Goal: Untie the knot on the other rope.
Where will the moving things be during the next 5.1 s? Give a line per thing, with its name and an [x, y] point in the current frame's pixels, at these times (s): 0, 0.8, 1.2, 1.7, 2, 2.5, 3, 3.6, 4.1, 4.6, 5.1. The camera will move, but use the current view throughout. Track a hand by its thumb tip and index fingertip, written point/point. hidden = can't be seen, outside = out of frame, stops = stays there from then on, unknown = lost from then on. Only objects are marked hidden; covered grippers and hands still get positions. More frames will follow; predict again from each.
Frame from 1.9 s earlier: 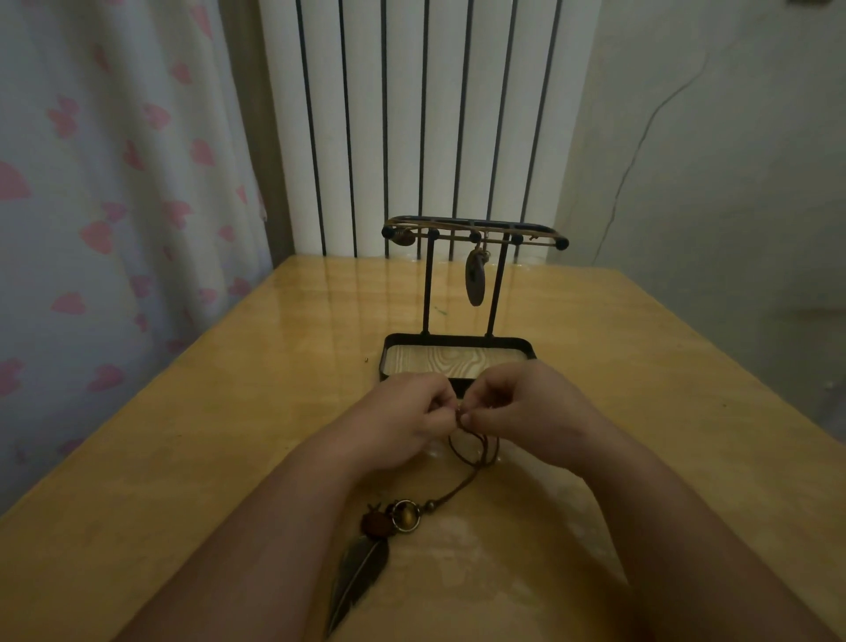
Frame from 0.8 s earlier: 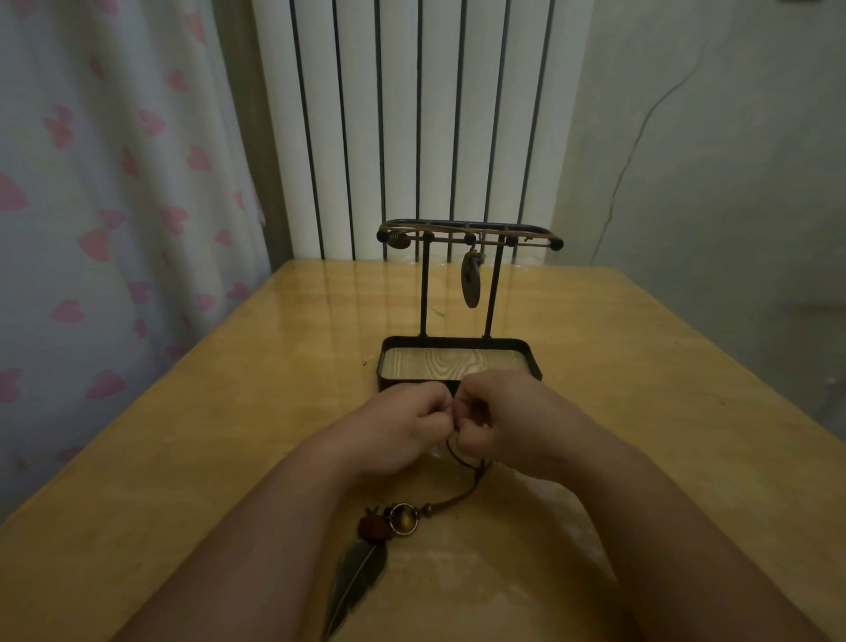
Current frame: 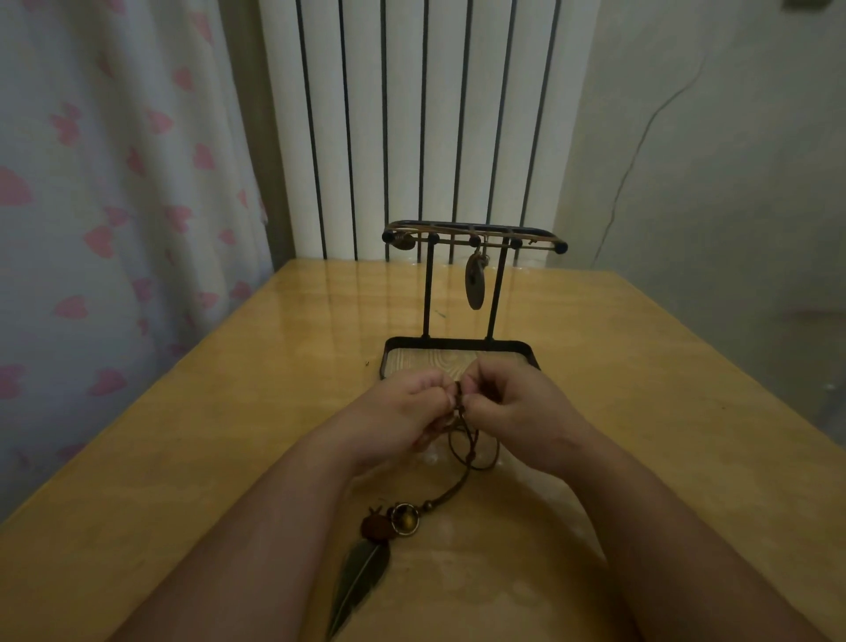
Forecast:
brown cord necklace with leaf pendant: [426, 507] [425, 506] [426, 507] [424, 505] [428, 508] [426, 506] [425, 504] [427, 505] [411, 483] stops
left hand: [447, 399]/[455, 414] [450, 398]/[456, 412] [448, 406]/[455, 417] [446, 400]/[457, 416] [449, 408]/[459, 422] [458, 405]/[467, 414] [446, 404]/[455, 423] [454, 404]/[463, 414] [424, 374]/[443, 379] [443, 395]/[454, 403] [417, 381]/[426, 376]
right hand: [459, 398]/[464, 406] [461, 397]/[468, 406] [455, 408]/[460, 411] [459, 401]/[469, 409] [460, 406]/[458, 407] [467, 406]/[469, 410] [465, 400]/[461, 405] [467, 411]/[472, 417] [480, 398]/[473, 396] [468, 392]/[466, 393] [484, 384]/[491, 397]

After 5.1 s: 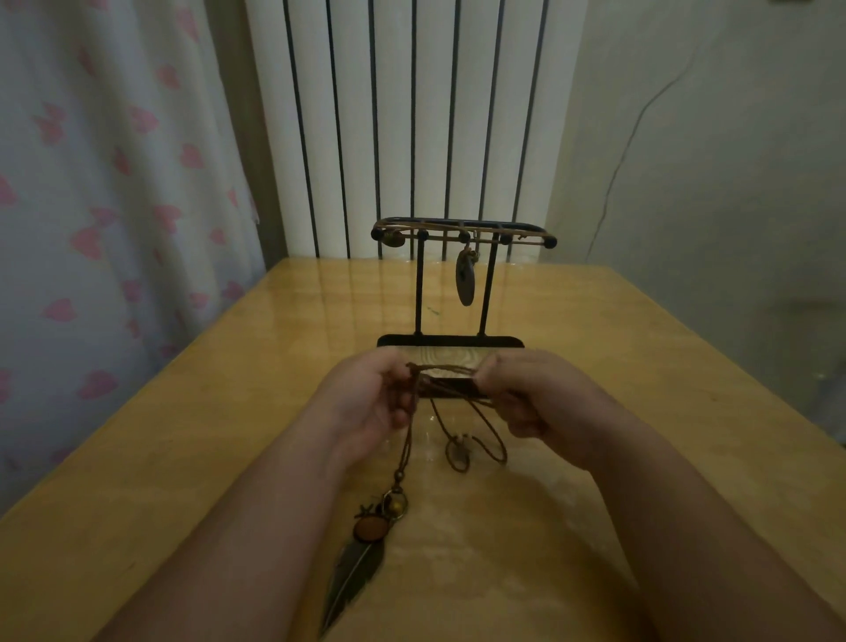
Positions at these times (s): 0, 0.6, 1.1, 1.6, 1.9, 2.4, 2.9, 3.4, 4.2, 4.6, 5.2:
brown cord necklace with leaf pendant: [399, 477] [404, 465] [408, 464] [410, 469] [409, 469] [417, 476] [423, 482] [422, 477] [475, 489] [470, 487] [459, 485]
left hand: [409, 378]/[417, 373] [421, 375]/[442, 364] [426, 358]/[444, 358] [437, 365]/[434, 376] [436, 366]/[430, 376] [434, 380]/[445, 396] [430, 377]/[452, 386] [432, 368]/[452, 374] [458, 424]/[463, 419] [461, 432]/[466, 427] [451, 431]/[457, 429]
right hand: [475, 380]/[482, 393] [540, 334]/[547, 346] [544, 344]/[529, 351] [445, 407]/[435, 357] [455, 395]/[449, 401] [530, 301]/[529, 312] [488, 365]/[483, 361] [437, 421]/[438, 424] [470, 430]/[465, 450] [463, 430]/[464, 451] [454, 437]/[453, 442]

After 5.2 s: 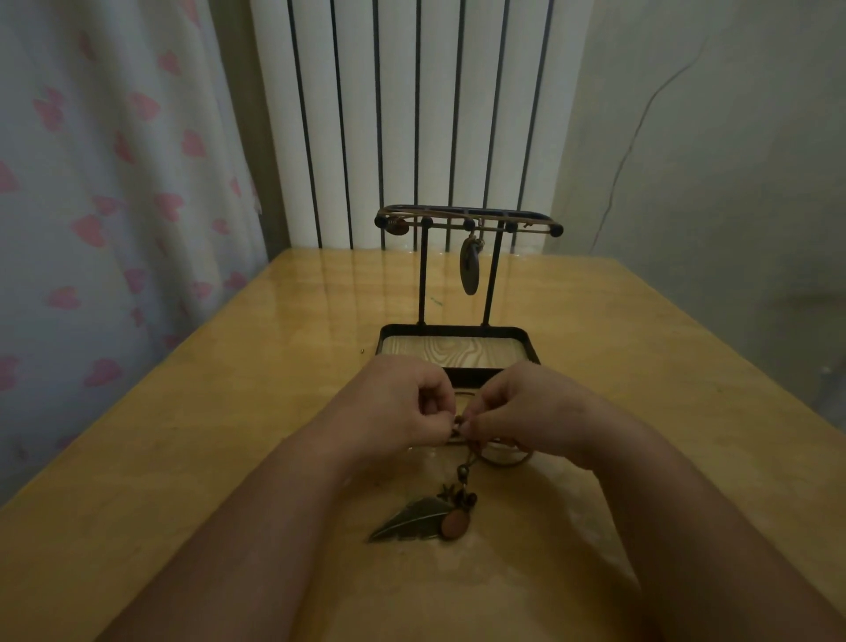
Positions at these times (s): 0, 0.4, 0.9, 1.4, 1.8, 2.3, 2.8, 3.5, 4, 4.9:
left hand: [455, 420]/[460, 417] [456, 424]/[460, 422] [446, 420]/[455, 416] [444, 414]/[453, 409] [448, 414]/[447, 409] [444, 414]/[447, 409] [444, 413]/[450, 409] [439, 402]/[444, 405] [441, 400]/[447, 405] [443, 405]/[454, 414]
right hand: [458, 426]/[456, 431] [462, 424]/[458, 434] [449, 424]/[454, 437] [449, 412]/[451, 427] [453, 401]/[454, 419] [450, 405]/[451, 423] [449, 411]/[453, 430] [445, 404]/[443, 401] [440, 406]/[450, 404] [440, 406]/[452, 408]

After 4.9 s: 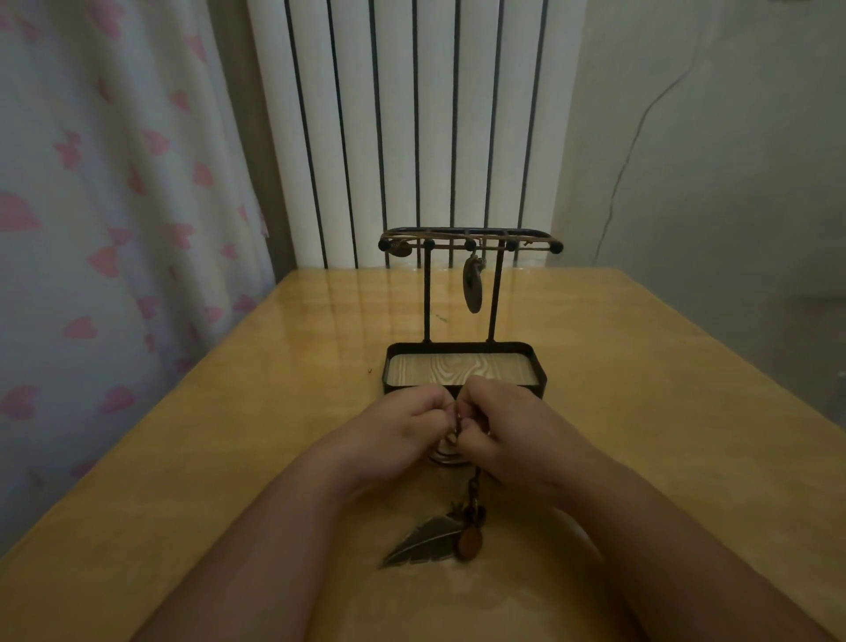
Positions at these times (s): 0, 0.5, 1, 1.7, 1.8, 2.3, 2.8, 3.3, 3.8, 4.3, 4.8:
brown cord necklace with leaf pendant: [473, 490] [474, 489] [475, 491] [453, 461] [453, 461] [454, 459] [458, 463] stops
left hand: [450, 423]/[462, 432] [451, 421]/[460, 428] [456, 420]/[462, 431] [454, 410]/[463, 421] [456, 410]/[464, 419] [453, 408]/[462, 422] [450, 418]/[463, 427] [451, 406]/[462, 418] [450, 407]/[460, 418] [442, 410]/[455, 423] [446, 408]/[460, 398]
right hand: [448, 425]/[459, 427] [448, 424]/[451, 418] [447, 427]/[461, 427] [463, 405]/[466, 414] [463, 406]/[468, 415] [459, 401]/[462, 410] [459, 416]/[451, 414] [458, 410]/[455, 407] [466, 407]/[467, 401] [481, 400]/[479, 376] [462, 424]/[466, 430]

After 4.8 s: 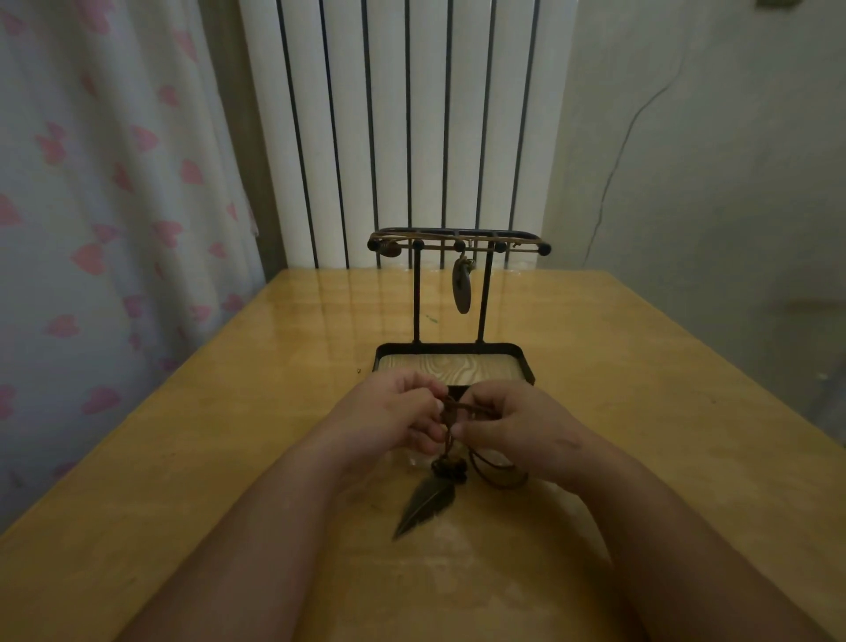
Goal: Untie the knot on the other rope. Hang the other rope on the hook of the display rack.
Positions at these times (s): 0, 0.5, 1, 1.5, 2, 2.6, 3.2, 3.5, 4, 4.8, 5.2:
brown cord necklace with leaf pendant: [449, 463] [438, 448] [434, 449] [432, 477] [429, 440] [419, 428] [430, 452] [436, 453] [429, 439] stops
left hand: [434, 408]/[448, 398] [397, 412]/[411, 411] [428, 391]/[424, 401] [447, 390]/[441, 405] [428, 380]/[430, 396] [408, 393]/[398, 411] [396, 415]/[407, 388] [471, 400]/[483, 349] [402, 362]/[408, 376] [409, 345]/[422, 346] [374, 323]/[390, 317]
right hand: [449, 425]/[453, 431] [491, 363]/[489, 384] [489, 417]/[484, 435] [411, 447]/[438, 446] [510, 342]/[515, 359] [593, 315]/[574, 315] [541, 330]/[526, 336] [482, 358]/[481, 381] [560, 325]/[553, 338] [440, 355]/[423, 377] [425, 289]/[413, 307]

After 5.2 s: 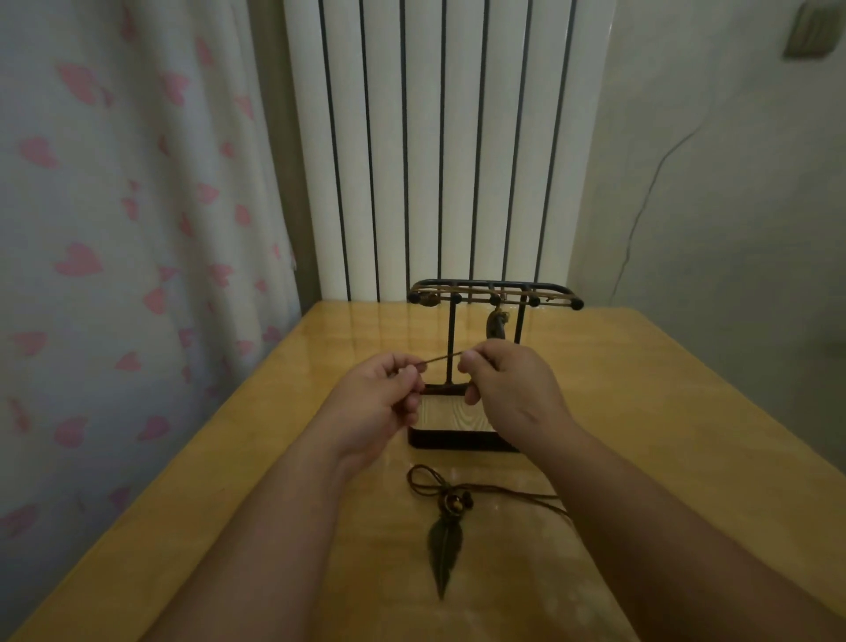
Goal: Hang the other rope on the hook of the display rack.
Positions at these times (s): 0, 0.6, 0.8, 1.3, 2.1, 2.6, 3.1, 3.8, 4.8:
brown cord necklace with leaf pendant: [460, 490] [455, 486] [454, 484] [460, 481] [480, 450] [524, 434] [496, 456] [517, 414] [390, 417]
left hand: [414, 373]/[429, 368] [393, 300]/[402, 292] [397, 298]/[407, 288] [404, 299]/[409, 282] [424, 292]/[432, 273] [413, 298]/[420, 280] [454, 359]/[456, 368] [501, 367]/[518, 375] [391, 315]/[403, 330]
right hand: [464, 343]/[451, 359] [442, 276]/[436, 285] [443, 269]/[440, 277] [449, 270]/[441, 265] [507, 271]/[497, 271] [575, 312]/[571, 314] [548, 339]/[532, 335] [520, 346]/[513, 343] [541, 299]/[533, 291]

